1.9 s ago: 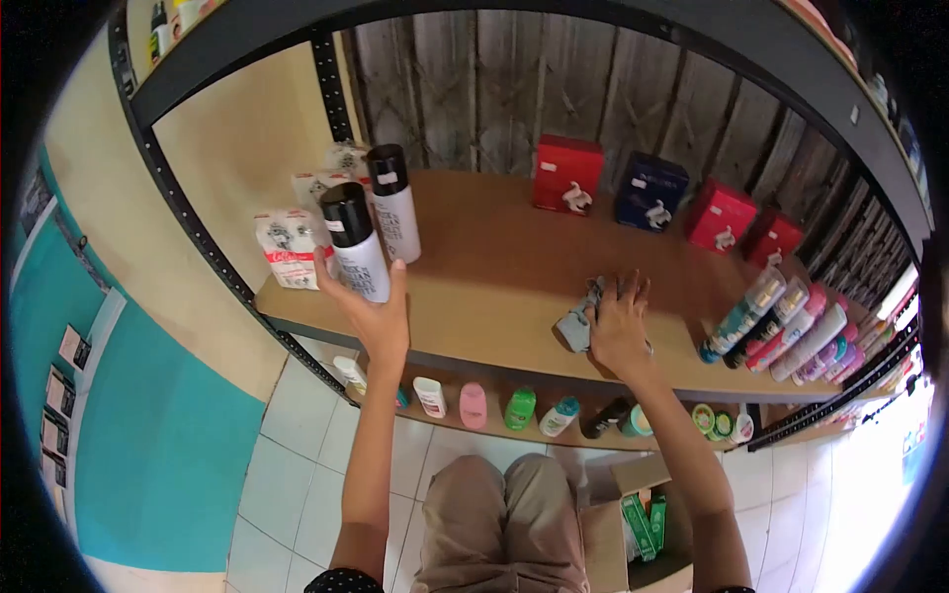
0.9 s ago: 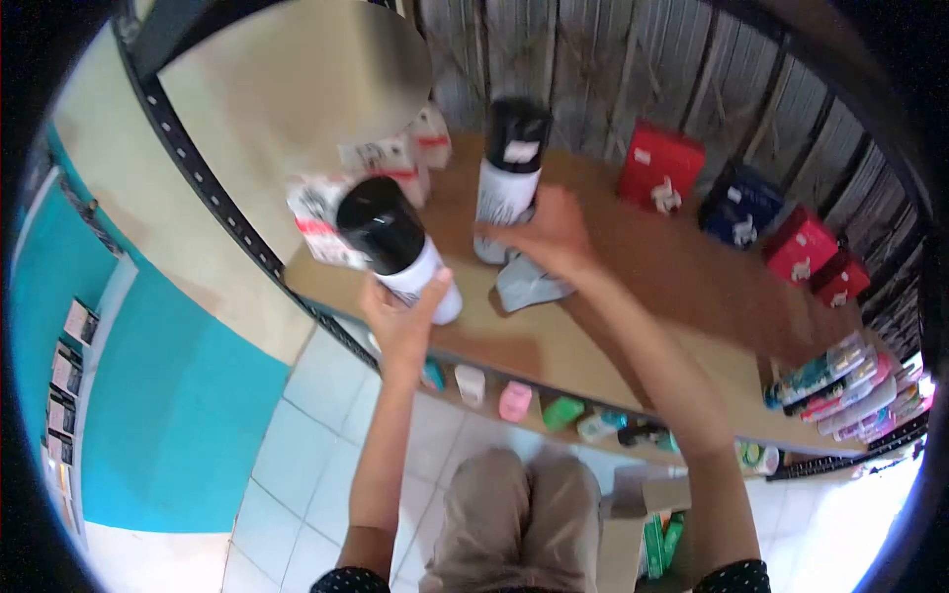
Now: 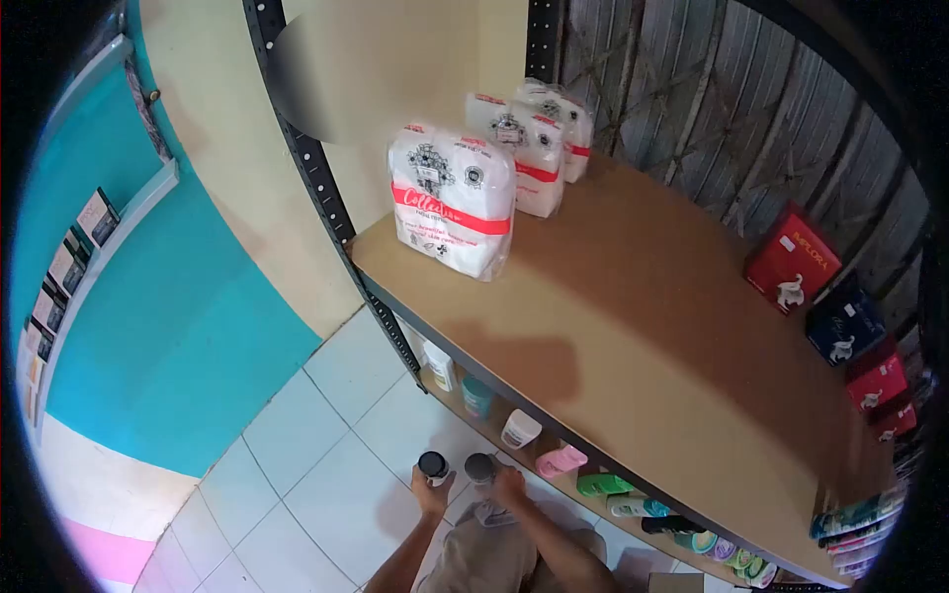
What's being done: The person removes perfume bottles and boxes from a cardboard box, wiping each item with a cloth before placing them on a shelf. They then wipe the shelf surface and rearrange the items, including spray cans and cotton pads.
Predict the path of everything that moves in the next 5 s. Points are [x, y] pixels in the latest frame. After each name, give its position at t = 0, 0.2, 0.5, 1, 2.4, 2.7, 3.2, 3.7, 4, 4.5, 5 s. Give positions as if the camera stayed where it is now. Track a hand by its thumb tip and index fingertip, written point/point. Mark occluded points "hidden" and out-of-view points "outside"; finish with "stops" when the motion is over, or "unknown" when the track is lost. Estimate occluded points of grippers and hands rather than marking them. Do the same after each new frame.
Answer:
gray cloth: [494, 513] [490, 510] [488, 510] [761, 517] [659, 232] [671, 258] [609, 262] [762, 447] [769, 441] [720, 299] [746, 319]
large red perfume box with swan: [792, 261] [792, 261] [792, 261] [792, 261] [792, 261] [792, 261] [792, 261] [792, 261] [791, 261] [789, 192] [783, 213]
left hand: [453, 474]/[436, 464] [452, 476]/[436, 467] [452, 475]/[434, 466] [437, 484]/[374, 452] [507, 208]/[379, 172] [506, 206]/[380, 172] [501, 203]/[376, 169] [800, 274]/[766, 179] [799, 264]/[781, 224] [793, 186]/[763, 153] [782, 205]/[759, 172]
right hand: [474, 488]/[483, 458] [474, 489]/[476, 460] [472, 489]/[474, 459] [763, 448]/[806, 410] [648, 219]/[662, 200] [649, 233]/[678, 218] [574, 261]/[604, 225] [724, 456]/[770, 409] [739, 427]/[785, 395] [713, 265]/[741, 257] [734, 285]/[758, 271]

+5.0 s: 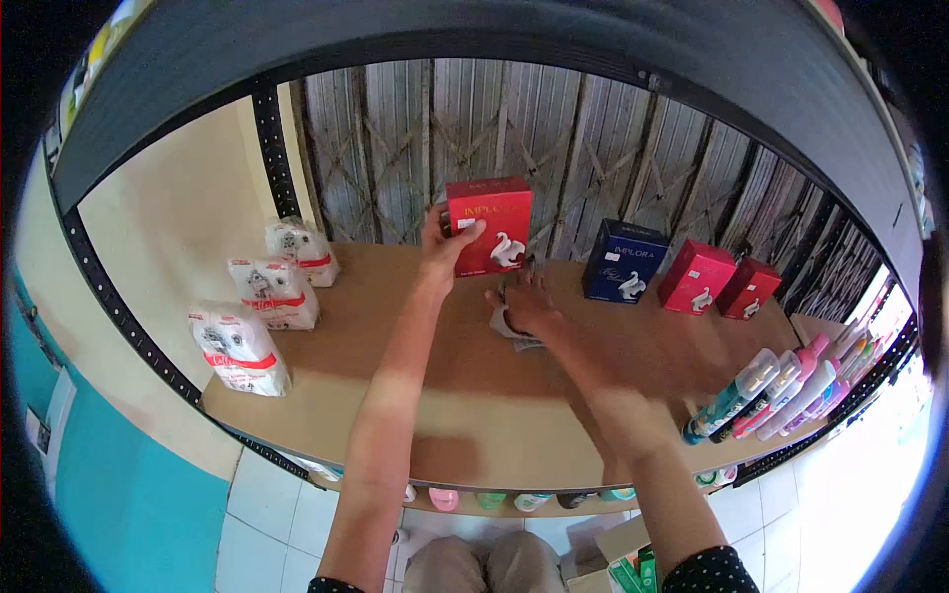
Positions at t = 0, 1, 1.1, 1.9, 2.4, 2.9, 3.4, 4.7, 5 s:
gray cloth: [516, 317] [536, 376] [539, 380] [569, 309] [593, 322] [574, 360] stops
large red perfume box with swan: [489, 227] [521, 246] stops
navy perfume box with swan: [624, 262] [624, 262] [625, 264] [605, 219] [624, 232] [613, 253] [607, 252] [617, 259] [620, 259]
left hand: [484, 222]/[461, 204] [602, 228]/[570, 156] [616, 252]/[625, 192] [590, 232]/[595, 178] [612, 245]/[621, 198] [608, 255]/[611, 220] [600, 252]/[606, 214] [608, 260]/[614, 217] [615, 270]/[626, 208]
right hand: [488, 299]/[513, 273] [496, 394]/[534, 342] [495, 392]/[533, 342] [557, 283]/[583, 264] [568, 308]/[605, 285] [538, 359]/[579, 325] stops

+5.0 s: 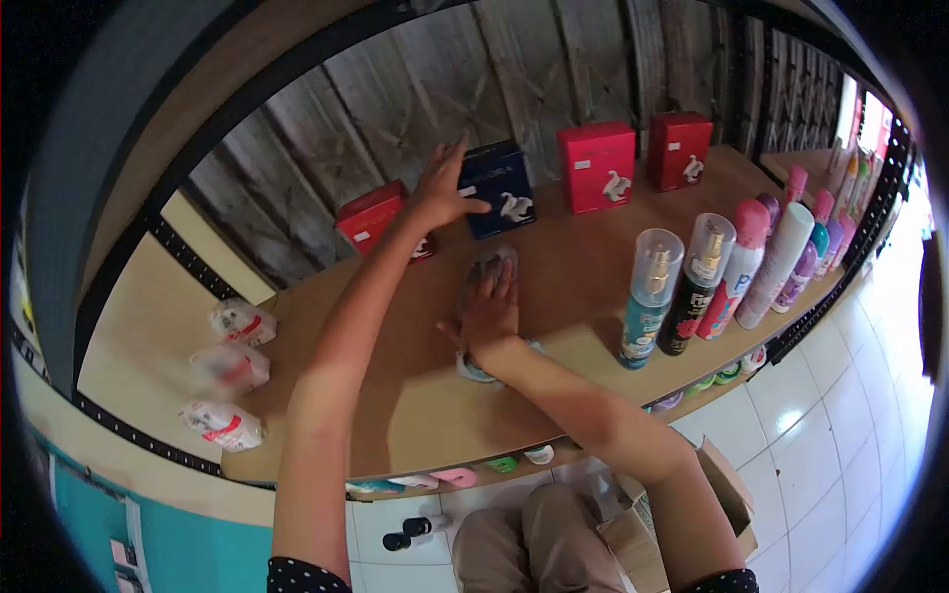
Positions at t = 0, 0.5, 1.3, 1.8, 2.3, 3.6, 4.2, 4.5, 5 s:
white spray can with black cap: [397, 541] [397, 541] [397, 541] [397, 541] [403, 542] [361, 535] [250, 408] stops
gray cloth: [488, 314] [465, 297] [353, 313] [301, 419] [408, 421] [384, 563] [463, 554] [470, 551] [470, 558]
left hand: [480, 207]/[460, 140] [345, 417]/[312, 386] [309, 427]/[293, 415] [310, 481]/[287, 471] [415, 541]/[386, 540] [345, 560]/[363, 531] [251, 397]/[232, 397] [246, 400]/[224, 388] [249, 411]/[223, 392]
right hand: [443, 327]/[478, 275] [429, 314]/[448, 270] [323, 329]/[333, 292] [299, 440]/[283, 405] [410, 443]/[391, 401] [421, 592]/[383, 586] [471, 562]/[469, 532] [479, 558]/[476, 531] [478, 562]/[477, 534]

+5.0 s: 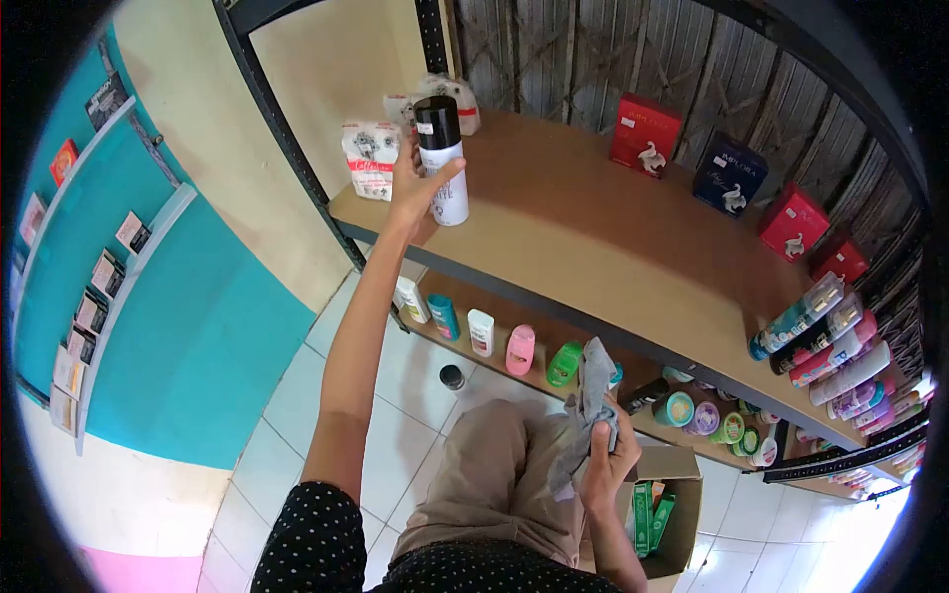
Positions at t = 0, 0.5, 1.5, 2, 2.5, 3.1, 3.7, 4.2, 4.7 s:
white spray can with black cap: [452, 378] [452, 385] [470, 359] [571, 286] [521, 128] [492, 131] [480, 128] stops
gray cloth: [584, 415] [590, 422] [509, 404] [576, 410] [553, 259] [533, 240] [610, 478] [616, 540] [637, 566]
left hand: [464, 161]/[432, 132] [467, 398]/[433, 376] [453, 363]/[473, 350] [560, 301]/[588, 243] [459, 261]/[415, 230] [452, 331]/[423, 299] [573, 506]/[574, 486] [546, 497]/[549, 468] [603, 517]/[612, 488]
right hand: [599, 420]/[600, 398] [641, 414]/[614, 392] [507, 433]/[509, 417] [534, 388]/[567, 318] [499, 173]/[522, 154] [481, 182]/[505, 157] [634, 463]/[646, 455] [651, 523]/[656, 525] [637, 542]/[653, 529]

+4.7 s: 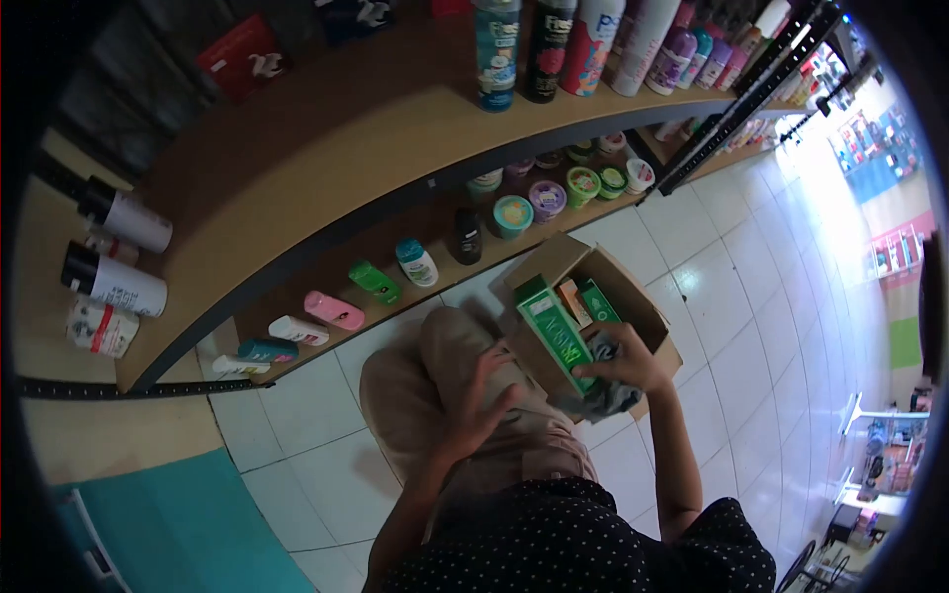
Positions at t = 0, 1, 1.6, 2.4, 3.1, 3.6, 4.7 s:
gray cloth: [605, 390] [393, 403] [348, 349] [373, 356] [586, 369] [581, 377] [425, 377]
tall green Brasov box: [556, 335] [331, 344] [147, 203] [135, 247] [147, 243] stops
tall green Brasov box: [598, 304] [598, 304] [598, 304] [598, 304] [598, 304] [598, 304] [371, 340]
left hand: [513, 388]/[497, 351] [338, 351]/[335, 326] [135, 209]/[147, 175] [125, 258]/[143, 219] [173, 291]/[147, 268] [245, 382]/[193, 364] [349, 359]/[381, 328]
right hand: [577, 372]/[583, 343] [396, 333]/[382, 292] [309, 318]/[304, 293] [334, 317]/[334, 302] [613, 319]/[616, 303] [598, 328]/[611, 323] [422, 266]/[409, 270]

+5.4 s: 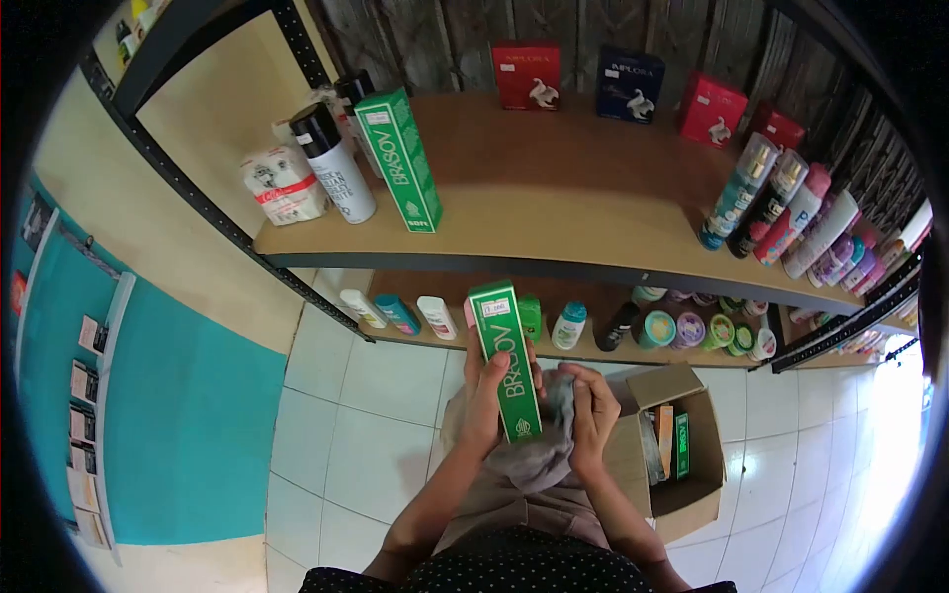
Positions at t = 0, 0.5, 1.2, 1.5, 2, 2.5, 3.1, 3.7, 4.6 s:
gray cloth: [541, 442] [583, 368] [516, 265] [508, 252] [510, 257] [538, 287] [633, 425] [665, 482] hidden
tall green Brasov box: [507, 362] [556, 171] [422, 109] [421, 112] [417, 116] [419, 129] stops
left hand: [507, 352]/[510, 328] [445, 210]/[374, 168] [428, 201]/[391, 180] [425, 204]/[389, 179] [429, 206]/[390, 181] [536, 336]/[532, 317] [583, 418]/[589, 370] [594, 453]/[597, 434] [584, 433]/[583, 417]
right hand: [575, 385]/[567, 365] [517, 269]/[525, 216] [428, 169]/[438, 137] [434, 184]/[445, 142] [432, 189]/[440, 153] [528, 235]/[545, 195] [622, 440]/[637, 426] [683, 457]/[686, 455] [668, 422]/[674, 410]

